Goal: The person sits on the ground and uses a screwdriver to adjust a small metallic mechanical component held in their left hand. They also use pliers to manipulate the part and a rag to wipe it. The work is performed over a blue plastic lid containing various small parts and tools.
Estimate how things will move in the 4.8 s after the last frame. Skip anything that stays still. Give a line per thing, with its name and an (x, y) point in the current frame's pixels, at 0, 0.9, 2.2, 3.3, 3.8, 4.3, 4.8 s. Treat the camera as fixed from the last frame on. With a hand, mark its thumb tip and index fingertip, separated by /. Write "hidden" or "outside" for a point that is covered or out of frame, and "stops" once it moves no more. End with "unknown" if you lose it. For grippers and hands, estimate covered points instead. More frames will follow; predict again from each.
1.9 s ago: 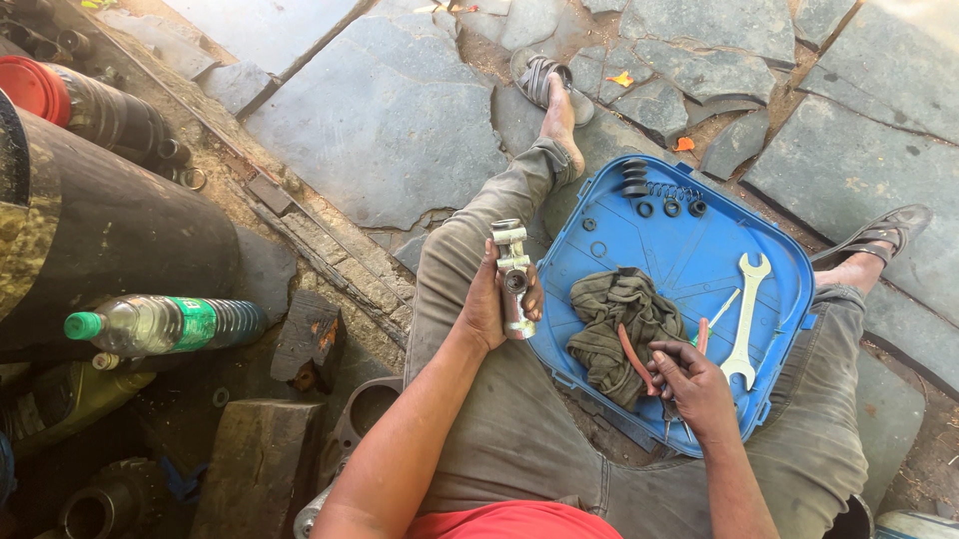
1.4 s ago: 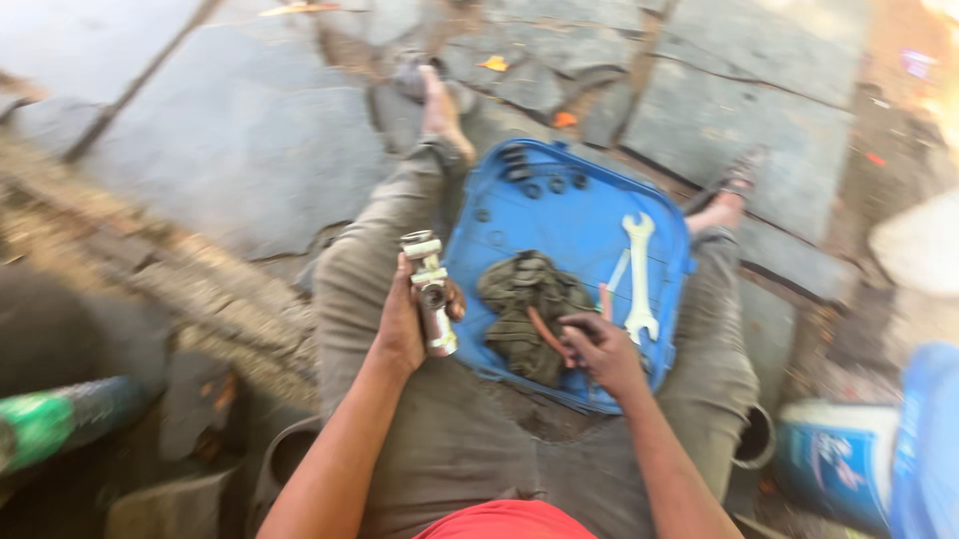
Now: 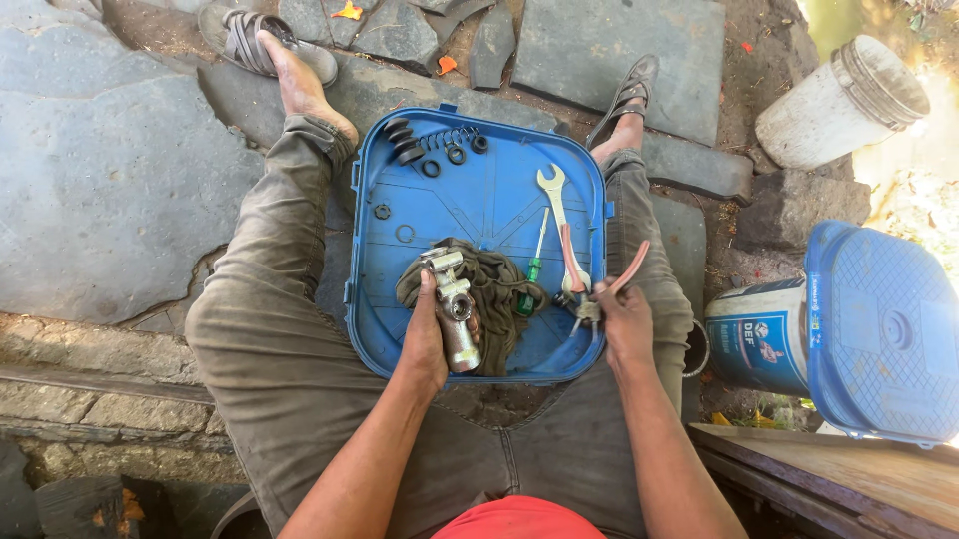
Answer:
silver metal cylinder component: (453, 308) (462, 312) (465, 319) (464, 332) stops
green-handled screwdriver: (535, 262) (532, 269) (592, 346) (557, 327) (545, 330) (560, 335) (548, 337)
olive green rag: (482, 299) (482, 299) (527, 312) (517, 308) stops
left hand: (420, 271)/(467, 295) (432, 276)/(473, 300) (438, 276)/(482, 306) (444, 284)/(485, 331) stops
right hand: (601, 283)/(602, 281) (528, 305)/(541, 284) (607, 371)/(583, 354) (591, 333)/(598, 308) (579, 344)/(588, 316) (601, 356)/(608, 328) (588, 356)/(596, 332)

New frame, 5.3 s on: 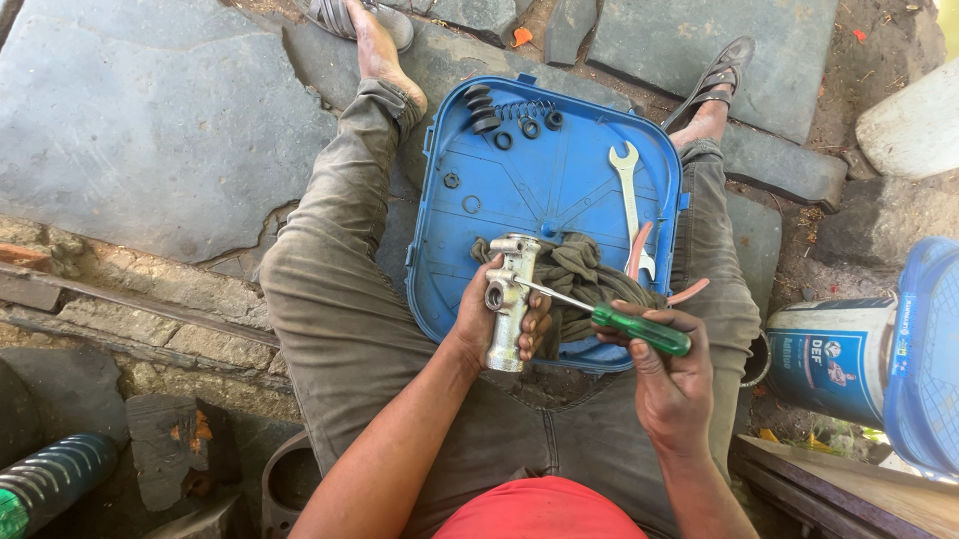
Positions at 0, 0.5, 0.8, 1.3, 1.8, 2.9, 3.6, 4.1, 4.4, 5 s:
left hand: (495, 252)/(530, 304) (498, 253)/(533, 303) (503, 256)/(540, 303) (513, 263)/(544, 297) (509, 261)/(542, 298) stops
right hand: (639, 342)/(648, 318) (647, 339)/(659, 314) (648, 345)/(659, 320) (647, 346)/(648, 327) (657, 335)/(636, 343) (646, 352)/(646, 323) (650, 347)/(651, 317) (653, 343)/(651, 319) (656, 337)/(646, 320) (639, 346)/(632, 326)

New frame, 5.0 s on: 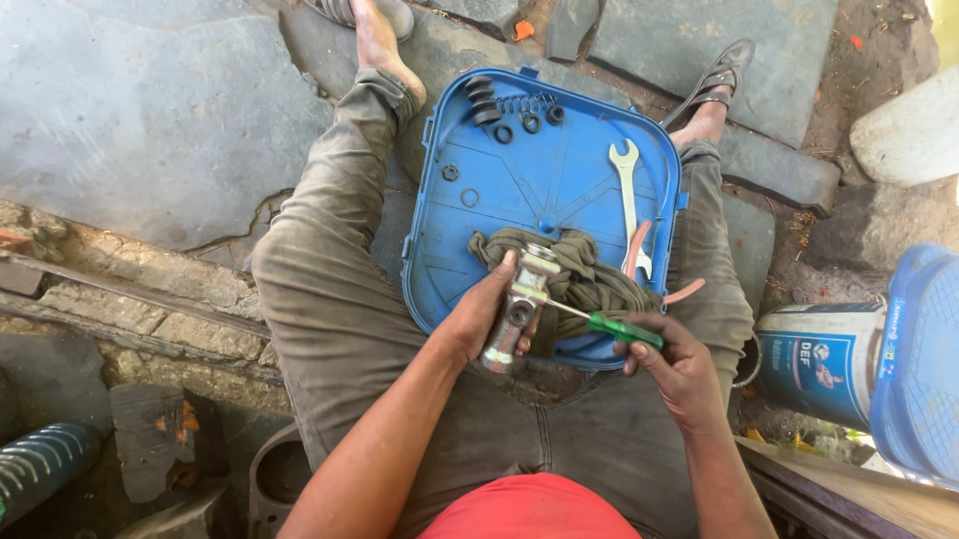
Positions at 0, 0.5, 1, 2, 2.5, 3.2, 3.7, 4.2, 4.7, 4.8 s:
silver metal cylinder component: (520, 308) (461, 262) (483, 270) (507, 292) (510, 294) (509, 296) (512, 297) (507, 295) (504, 303) (505, 303)
green-handled screwdriver: (601, 320) (701, 303) (602, 259) (536, 297) (610, 302) (612, 282) (612, 285) (600, 287) (600, 328) (603, 325)
olive green rag: (575, 283) (575, 283) (575, 283) (572, 274) (542, 277) (557, 284) (556, 284) (555, 282) (581, 280) (579, 280)
left hand: (507, 250)/(541, 297) (412, 223)/(477, 244) (448, 225)/(502, 255) (487, 249)/(526, 265) (496, 248)/(541, 267) (494, 250)/(539, 271) (501, 252)/(541, 267) (495, 250)/(533, 275) (500, 256)/(527, 282) (502, 256)/(526, 283)
right hand: (637, 340)/(630, 321) (771, 315)/(735, 309) (587, 261)/(595, 252) (512, 295)/(521, 280) (644, 269)/(612, 275) (673, 286)/(651, 268) (672, 296)/(652, 272) (631, 298)/(620, 278) (602, 358)/(602, 319) (621, 359)/(637, 306)

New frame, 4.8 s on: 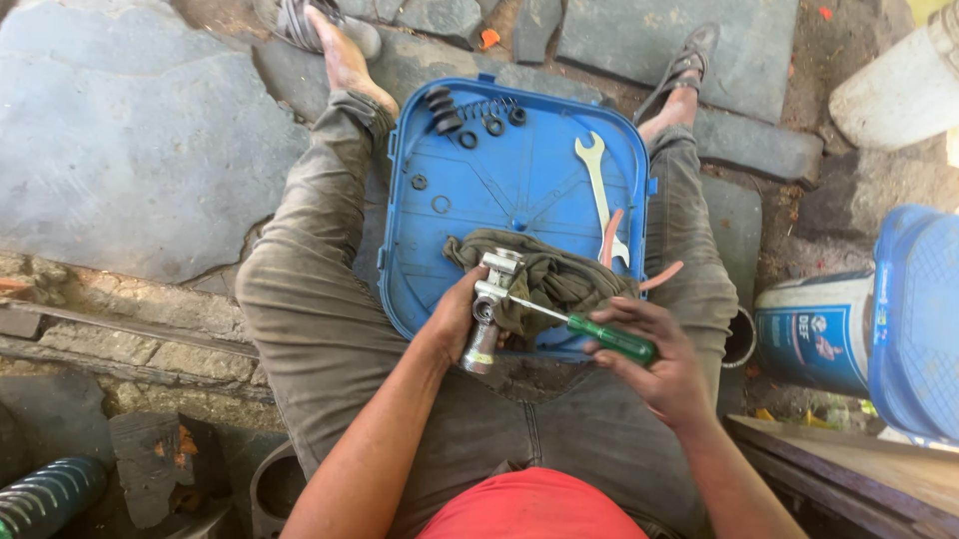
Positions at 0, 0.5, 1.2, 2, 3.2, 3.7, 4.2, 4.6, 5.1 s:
silver metal cylinder component: (490, 310) (499, 323) (499, 327) (500, 317) (506, 315) (516, 325) (481, 298) (502, 323) (501, 314)
green-handled screwdriver: (580, 325) (576, 362) (565, 371) (559, 374) (564, 373) (569, 404) (605, 382) (543, 347) (600, 320)
left hand: (485, 264)/(510, 289) (499, 277)/(515, 314) (498, 282)/(516, 318) (496, 277)/(516, 311) (498, 280)/(519, 309) (511, 288)/(527, 319) (470, 263)/(501, 278) (496, 279)/(523, 294) (492, 275)/(518, 288)
right hand: (600, 357)/(613, 304) (584, 392)/(589, 350) (569, 395)/(568, 353) (563, 395)/(565, 360) (561, 391)/(556, 354) (573, 385)/(538, 398) (594, 401)/(596, 382) (515, 357)/(528, 321) (574, 319)/(571, 312)

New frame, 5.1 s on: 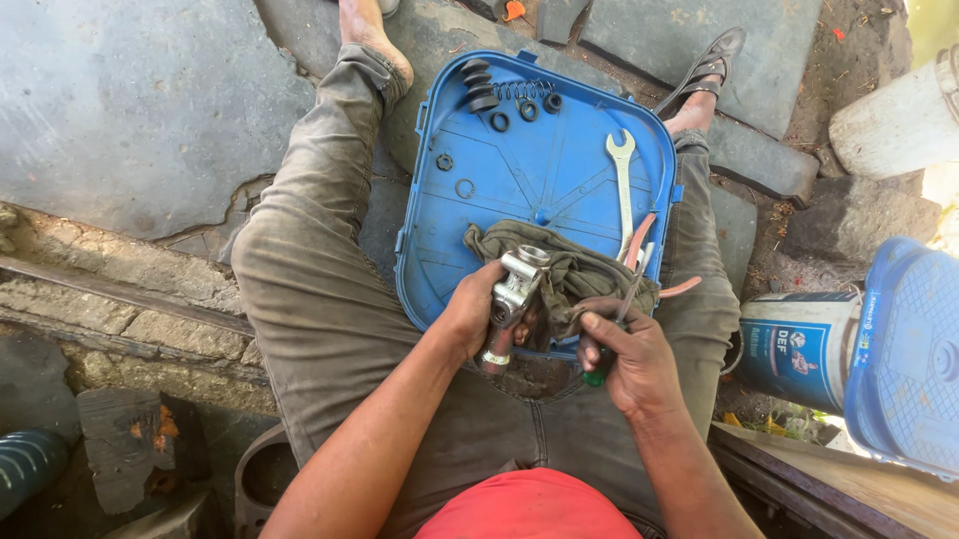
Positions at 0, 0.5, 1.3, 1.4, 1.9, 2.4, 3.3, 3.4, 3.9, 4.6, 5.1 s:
green-handled screwdriver: (617, 320) (603, 298) (587, 293) (588, 294) (602, 290) (588, 307) (679, 263) (757, 242) (851, 235) (779, 256) (742, 276)
olive green rag: (569, 279) (565, 268) (555, 261) (554, 262) (547, 269) (565, 269) (563, 279) (571, 284) (587, 286) (582, 291) (568, 284)
left hand: (504, 263)/(531, 279) (510, 268)/(542, 284) (515, 272)/(543, 291) (516, 272)/(543, 293) (517, 272)/(545, 293) (522, 268)/(548, 297) (508, 266)/(556, 290) (513, 265)/(560, 293) (513, 266)/(556, 294) (506, 266)/(552, 290) (500, 262)/(544, 289)
right hand: (591, 317)/(587, 309) (564, 295)/(572, 282) (549, 296)/(552, 290) (550, 294)/(556, 286) (579, 307)/(581, 268) (557, 304)/(569, 295) (638, 252)/(645, 235) (721, 237)/(734, 224) (834, 246)/(845, 227) (769, 268)/(775, 245) (728, 313)/(722, 266)

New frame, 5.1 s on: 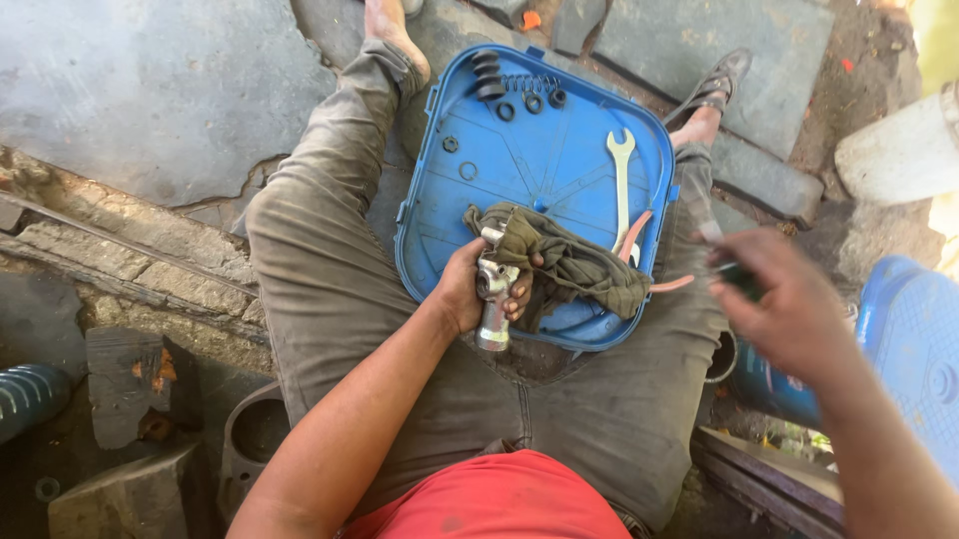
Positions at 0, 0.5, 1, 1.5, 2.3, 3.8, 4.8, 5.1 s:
silver metal cylinder component: (494, 286) (498, 284) (497, 280) (498, 279) (513, 290) (495, 284) (489, 283) (488, 278)
green-handled screwdriver: (722, 255) (573, 294) (585, 281) (587, 282) (591, 331) (566, 336) (535, 331) (552, 336)
olive green rag: (559, 260) (554, 258) (550, 253) (541, 251) (540, 249) (527, 244) stops
left hand: (495, 235)/(535, 263) (502, 234)/(532, 265) (498, 237)/(527, 262) (500, 230)/(531, 270) (510, 253)/(524, 291) (508, 250)/(513, 277) (501, 249)/(508, 276) (499, 243)/(508, 271)
right hand: (708, 290)/(704, 246) (575, 315)/(573, 279) (602, 307)/(582, 273) (604, 306)/(590, 275) (596, 349)/(583, 316) (573, 346)/(558, 329) (549, 363)/(535, 321) (567, 345)/(551, 328)

